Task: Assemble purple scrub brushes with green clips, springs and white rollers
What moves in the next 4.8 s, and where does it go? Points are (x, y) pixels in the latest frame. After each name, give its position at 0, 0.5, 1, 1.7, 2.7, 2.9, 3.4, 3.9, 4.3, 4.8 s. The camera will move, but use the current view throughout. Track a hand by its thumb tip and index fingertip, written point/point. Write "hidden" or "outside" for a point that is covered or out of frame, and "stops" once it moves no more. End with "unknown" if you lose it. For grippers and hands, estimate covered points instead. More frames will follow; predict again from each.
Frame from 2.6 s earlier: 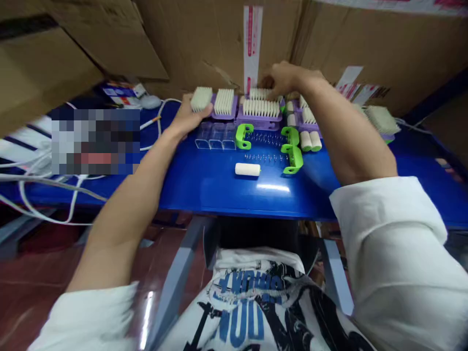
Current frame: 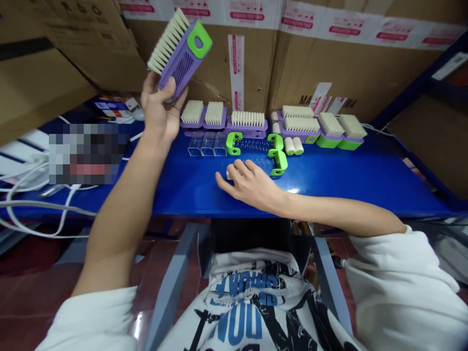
purple scrub brush: (175, 54) (185, 61) (196, 71) (265, 113) (297, 110) (297, 112) (269, 123) (258, 126) (258, 121) (261, 117)
white roller: (231, 174) (307, 117) (308, 145) stops
green clip with clear comb: (199, 41) (209, 49) (220, 66) hidden (312, 131) (311, 133) (290, 147) (275, 148) (279, 146) (287, 137)
white roller with green ends: hidden hidden hidden (227, 115) (264, 104) (263, 105) (230, 124) (222, 119) (218, 116) (218, 118)
clear plastic cap: hidden hidden hidden (223, 115) (213, 134) (212, 134) hidden hidden hidden hidden
left hand: (176, 82)/(162, 67) (179, 76)/(175, 69) (195, 92)/(177, 74) (241, 142)/(234, 96) (225, 152)/(222, 120) (223, 153)/(221, 117) (255, 147)/(253, 93) (250, 138)/(244, 100) (242, 132)/(239, 96) (245, 127)/(240, 96)
right hand: (235, 176)/(218, 177) (301, 133)/(293, 120) (304, 156)/(303, 140) (271, 139)/(273, 83) (300, 111)/(310, 104) (300, 113)/(310, 103) (284, 136)/(280, 107) (273, 156)/(271, 116) (276, 152)/(278, 114) (272, 142)/(276, 101)

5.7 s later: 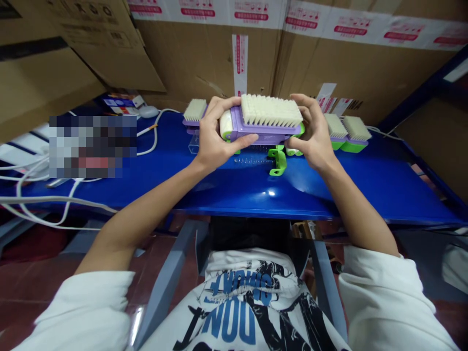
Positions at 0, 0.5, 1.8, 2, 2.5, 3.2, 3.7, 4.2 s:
purple scrub brush: (266, 119) (277, 138) (201, 70) (191, 60) (194, 65) (201, 72) (207, 73) (212, 81)
green clip with clear comb: (298, 132) (299, 165) (234, 126) (223, 130) (219, 150) (231, 164) stops
white roller with green ends: (227, 123) (233, 133) (166, 91) (155, 85) (159, 87) (166, 89) (170, 90) (177, 94)
left hand: (255, 139)/(240, 103) (252, 161)/(256, 116) (183, 83)/(175, 68) (170, 78)/(164, 65) (179, 76)/(169, 63) (184, 86)/(173, 67) (190, 85)/(178, 68) (197, 93)/(184, 72)
right hand: (277, 140)/(284, 96) (292, 122)/(269, 136) (228, 146)/(221, 109) (218, 147)/(213, 116) (218, 161)/(208, 139) (231, 175)/(224, 154) (276, 179)/(272, 161) (236, 190)/(228, 185)

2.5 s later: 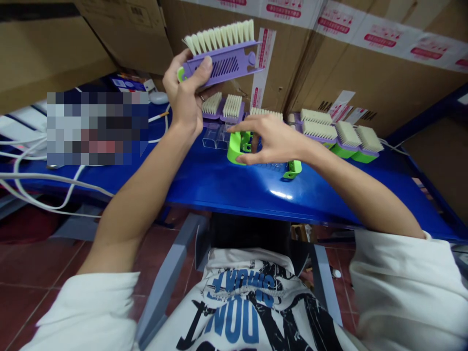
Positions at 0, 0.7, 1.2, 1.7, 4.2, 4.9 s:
purple scrub brush: (220, 56) (225, 63) (232, 66) (235, 74) (298, 96) (311, 112)
green clip with clear comb: (237, 147) (243, 162) (243, 164) (243, 165) (239, 160) (239, 160)
white roller with green ends: (181, 74) (186, 77) (191, 78) (197, 84) (257, 97) (278, 130)
left hand: (204, 65)/(193, 50) (207, 76)/(194, 54) (214, 76)/(201, 57) (218, 85)/(207, 62) (260, 124)/(264, 90) (285, 143)/(291, 116)
right hand: (236, 158)/(227, 135) (244, 174)/(238, 152) (288, 181)/(285, 164) (249, 190)/(240, 183) (296, 124)/(310, 72) (274, 135)/(273, 106)

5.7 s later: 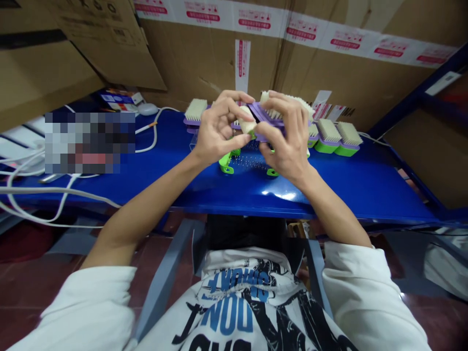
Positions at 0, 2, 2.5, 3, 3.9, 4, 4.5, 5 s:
purple scrub brush: (282, 114) (250, 109) stops
white roller with green ends: (247, 121) (181, 111) (183, 111) (171, 98) (307, 116) (314, 137) (303, 145) (303, 145)
left hand: (253, 142)/(246, 124) (173, 78)/(179, 104) (170, 80)/(181, 104) (160, 75)/(166, 92) (215, 98)/(211, 82) (208, 99)/(203, 89) (210, 102)/(203, 94) (213, 102)/(205, 95)
right hand: (261, 133)/(243, 123) (244, 105)/(254, 101) unknown

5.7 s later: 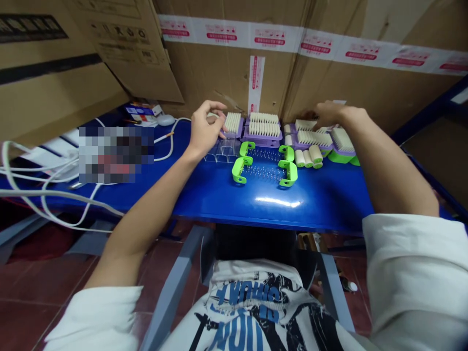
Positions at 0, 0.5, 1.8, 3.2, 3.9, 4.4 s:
purple scrub brush: hidden hidden (338, 108) (311, 140) (308, 142) (307, 142)
white roller with green ends: hidden hidden (317, 90) (286, 128) (282, 130) (281, 132)
clear plastic cap: hidden hidden (195, 100) (220, 138) stops
left hand: (228, 117)/(224, 109) (230, 113)/(226, 108) (223, 129)/(210, 72) (225, 158)/(224, 130) stops

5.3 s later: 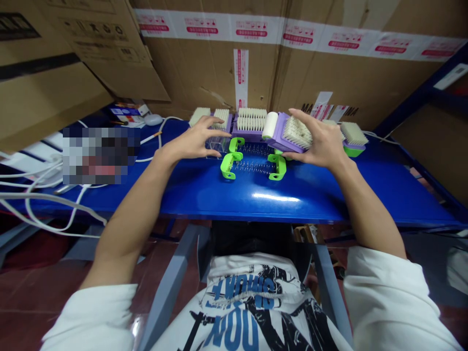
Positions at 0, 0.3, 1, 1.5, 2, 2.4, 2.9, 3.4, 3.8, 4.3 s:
purple scrub brush: (292, 134) (292, 133) (292, 133) (278, 145) (331, 170) (318, 183) (316, 178) (309, 170) (301, 118) (231, 91)
white roller with green ends: (270, 125) (269, 125) (269, 125) (249, 137) (307, 168) (322, 160) (315, 156) (300, 138) (285, 140) (243, 116)
left hand: (225, 155)/(231, 137) (224, 154)/(230, 138) (196, 144)/(200, 118) (260, 176)/(266, 142) (341, 202)/(325, 171) (329, 172)/(329, 158) (319, 164)/(315, 155) (327, 141)/(302, 131) (294, 128)/(286, 130) (239, 90)/(246, 108)
right hand: (279, 157)/(287, 110) (279, 157)/(287, 109) (277, 157)/(286, 110) (268, 181)/(265, 118) (307, 181)/(291, 139) (330, 165)/(307, 160) (317, 154)/(315, 163) (302, 180)/(302, 137) (297, 107)/(304, 78) (226, 143)/(229, 92)

